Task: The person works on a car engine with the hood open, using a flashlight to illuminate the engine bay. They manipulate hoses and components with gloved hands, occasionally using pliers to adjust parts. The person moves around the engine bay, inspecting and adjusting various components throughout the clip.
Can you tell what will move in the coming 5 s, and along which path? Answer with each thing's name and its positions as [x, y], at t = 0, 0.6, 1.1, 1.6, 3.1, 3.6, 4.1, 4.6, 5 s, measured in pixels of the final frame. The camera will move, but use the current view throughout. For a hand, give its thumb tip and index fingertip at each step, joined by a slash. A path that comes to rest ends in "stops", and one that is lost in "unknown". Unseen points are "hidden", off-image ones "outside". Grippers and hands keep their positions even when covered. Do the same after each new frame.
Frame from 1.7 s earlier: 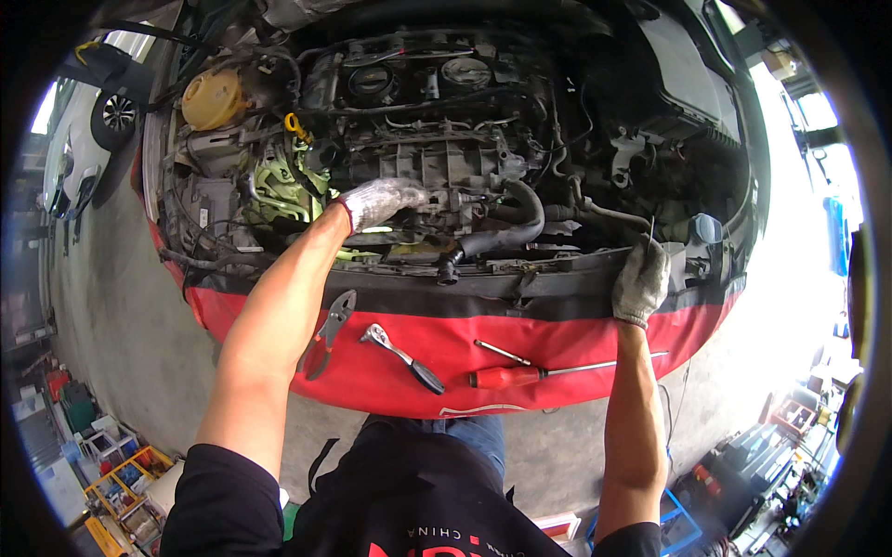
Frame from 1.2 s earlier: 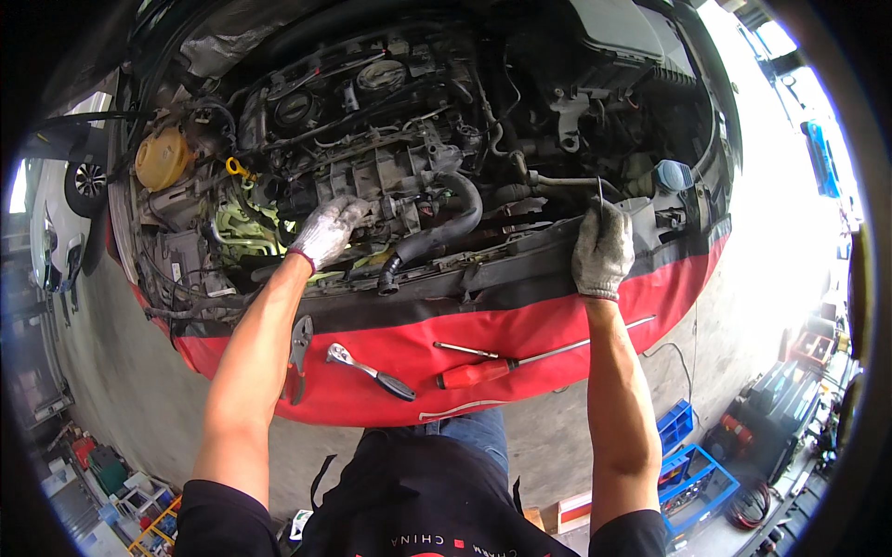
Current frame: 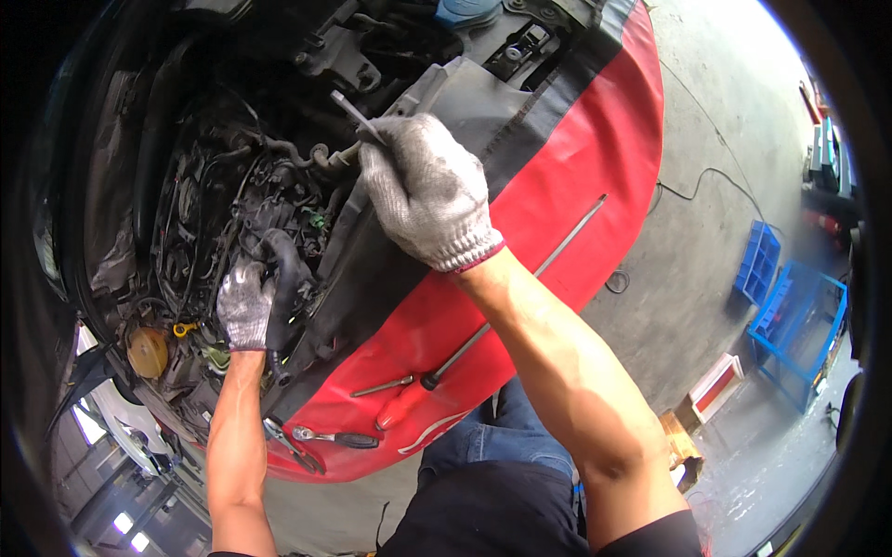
thin metal pick tool: [360, 118] [378, 119] [381, 132] [390, 167] hidden hidden [336, 310] [342, 327] [346, 326]
left hand: [269, 282]/[258, 267] [273, 279]/[261, 270] [268, 304]/[258, 300] [272, 289]/[262, 275] [232, 236]/[230, 247] [238, 223]/[238, 238] [236, 222]/[232, 238] stops
right hand: [365, 156]/[375, 138] [383, 159]/[388, 126] [385, 168]/[386, 132] [380, 191]/[377, 151] [394, 238]/[367, 218] [384, 260]/[357, 238] [399, 291]/[367, 270] [408, 313]/[374, 293] [407, 314]/[372, 293]

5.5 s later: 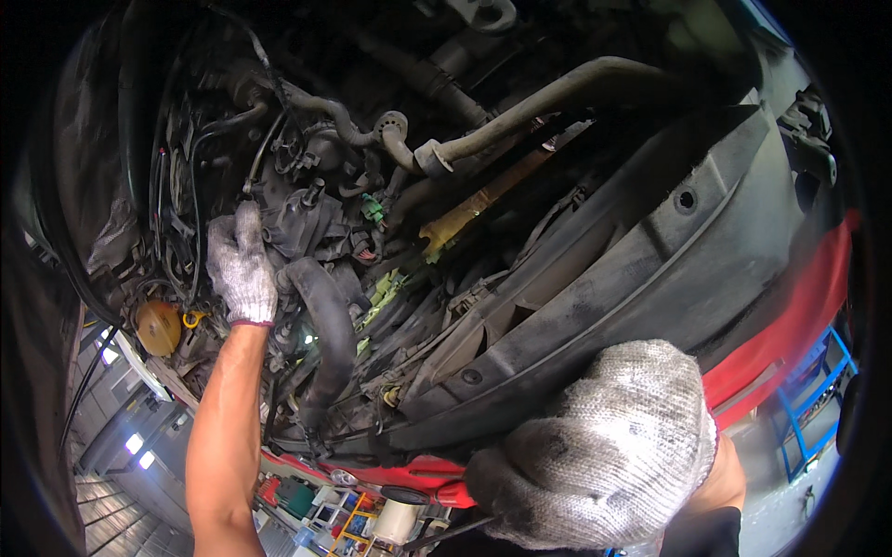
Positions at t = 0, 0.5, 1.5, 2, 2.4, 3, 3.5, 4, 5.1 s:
thin metal pick tool: [454, 532] [450, 527] [478, 515] [506, 487] [569, 438] [596, 388] [594, 342] [593, 312] [615, 269]
left hand: [250, 207]/[241, 221] [254, 204]/[245, 222] [266, 190]/[253, 208] [260, 200]/[257, 219] [270, 204]/[261, 220] [288, 208]/[277, 230] [291, 195]/[290, 217] [279, 200]/[279, 205] [339, 288]/[288, 240]
right hand: [555, 503]/[515, 479] [540, 498]/[506, 479] [538, 495]/[509, 460] [523, 482]/[519, 436] [543, 434]/[555, 389] [577, 384]/[587, 350] [590, 355]/[584, 327] [596, 363]/[595, 287] [604, 306]/[597, 273]

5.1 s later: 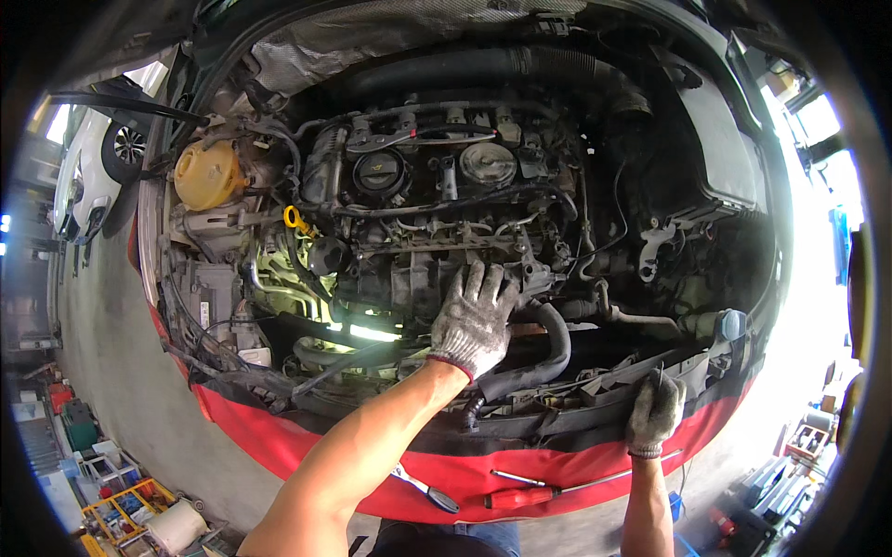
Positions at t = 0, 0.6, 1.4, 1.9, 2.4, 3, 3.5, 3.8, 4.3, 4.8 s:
black LED work light bar: [348, 331] [348, 331] [348, 331] [348, 331] [348, 331] [348, 331] [342, 335] [352, 331] [338, 327] [329, 323]
thin metal pick tool: [661, 376] [665, 374] [662, 376] [665, 371] [670, 354] [669, 325] [686, 342] [693, 352] [691, 344] [691, 336]
left hand: [509, 327]/[513, 278] [511, 323]/[514, 281] [533, 326]/[514, 285] [527, 316]/[514, 288] [337, 326]/[336, 314] [294, 492]/[283, 477] [323, 336]/[308, 324] [328, 335]/[324, 327] [292, 311]/[292, 301] [286, 313]/[290, 297]
right hand: [651, 388]/[655, 376] [654, 386]/[656, 376] [652, 387]/[655, 376] [652, 386]/[657, 374] [656, 373]/[662, 360] [655, 342]/[665, 333] [663, 358]/[671, 349] [674, 366]/[681, 356] [666, 360]/[674, 350] [664, 350]/[679, 341]

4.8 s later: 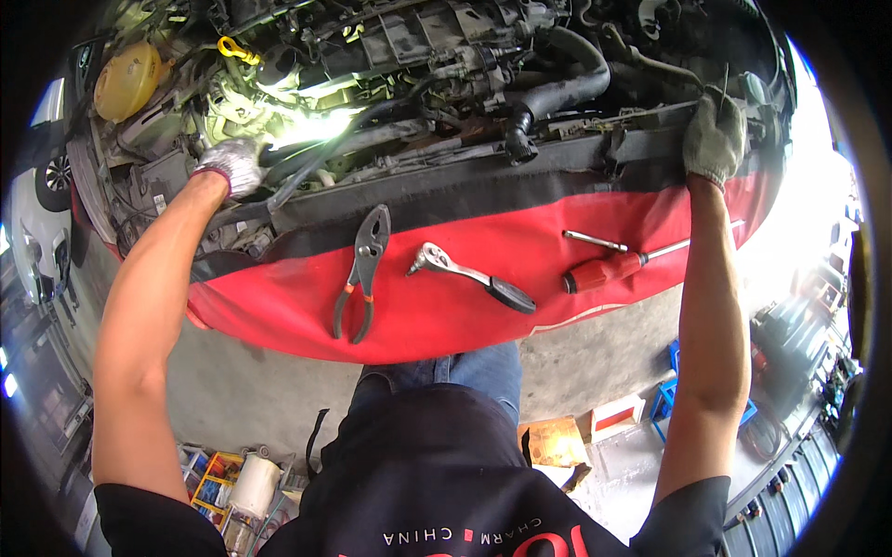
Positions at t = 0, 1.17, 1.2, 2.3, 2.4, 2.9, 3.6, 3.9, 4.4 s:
black LED work light bar: [301, 141] [329, 149] [330, 149] hidden hidden hidden [279, 152] stops
thin metal pick tool: [725, 81] [725, 82] [727, 82] [730, 84] [729, 78] [729, 92] [730, 95] [730, 96] [724, 103]
left hand: [250, 160]/[251, 146] [268, 155]/[287, 140] [268, 154]/[290, 140] [396, 106]/[375, 97] [396, 95]/[367, 100] [401, 110]/[385, 120] [400, 124]/[398, 132] [406, 131]/[399, 143] [403, 136]/[389, 148]
right hand: [702, 93]/[712, 90] [705, 96]/[714, 92] [706, 98]/[714, 94] [706, 94]/[714, 91] [705, 91]/[713, 89] [710, 109]/[716, 100] [715, 103]/[719, 95] [714, 110]/[717, 104] [709, 119]/[710, 115]

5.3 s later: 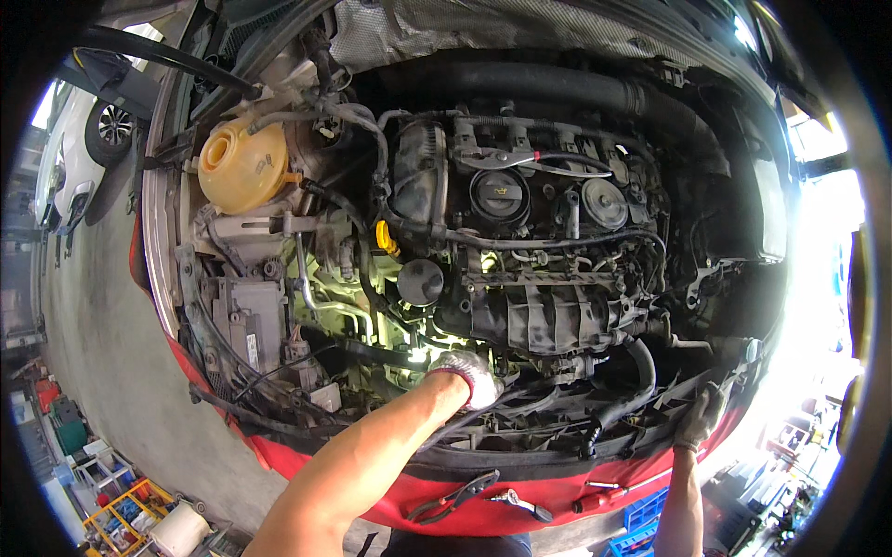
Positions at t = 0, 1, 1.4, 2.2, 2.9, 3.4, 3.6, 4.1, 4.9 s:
black LED work light bar: [400, 356] [400, 356] [400, 356] [400, 356] [400, 356] [444, 360] [441, 355] [361, 343] [467, 263]
left hand: [500, 386]/[474, 380] [493, 387]/[478, 362] [450, 358]/[441, 352] [429, 339]/[416, 330] [431, 323]/[410, 318] [413, 375]/[397, 340] [408, 367]/[396, 341] [288, 339]/[297, 312] [415, 322]/[382, 273]

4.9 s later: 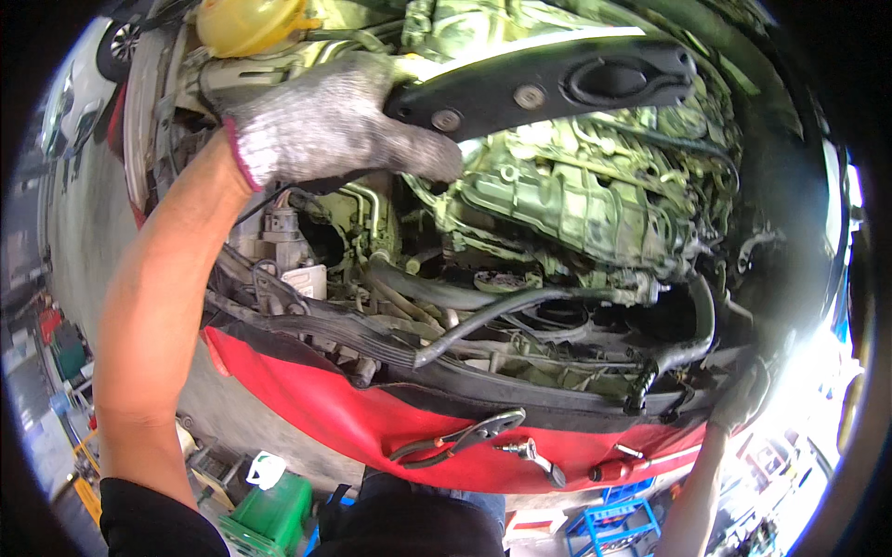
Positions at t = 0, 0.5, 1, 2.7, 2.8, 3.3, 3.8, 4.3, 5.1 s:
black LED work light bar: [530, 84] [518, 65] [438, 62] [508, 392] [517, 386] [587, 362] [605, 374] [578, 92] [623, 93]
left hand: [439, 165]/[400, 108] [427, 155]/[386, 123] [360, 168]/[318, 122] [399, 439]/[383, 353] [410, 440]/[396, 351] [506, 430]/[515, 315] [517, 430]/[546, 311] [444, 268]/[390, 165] [512, 262]/[436, 184]

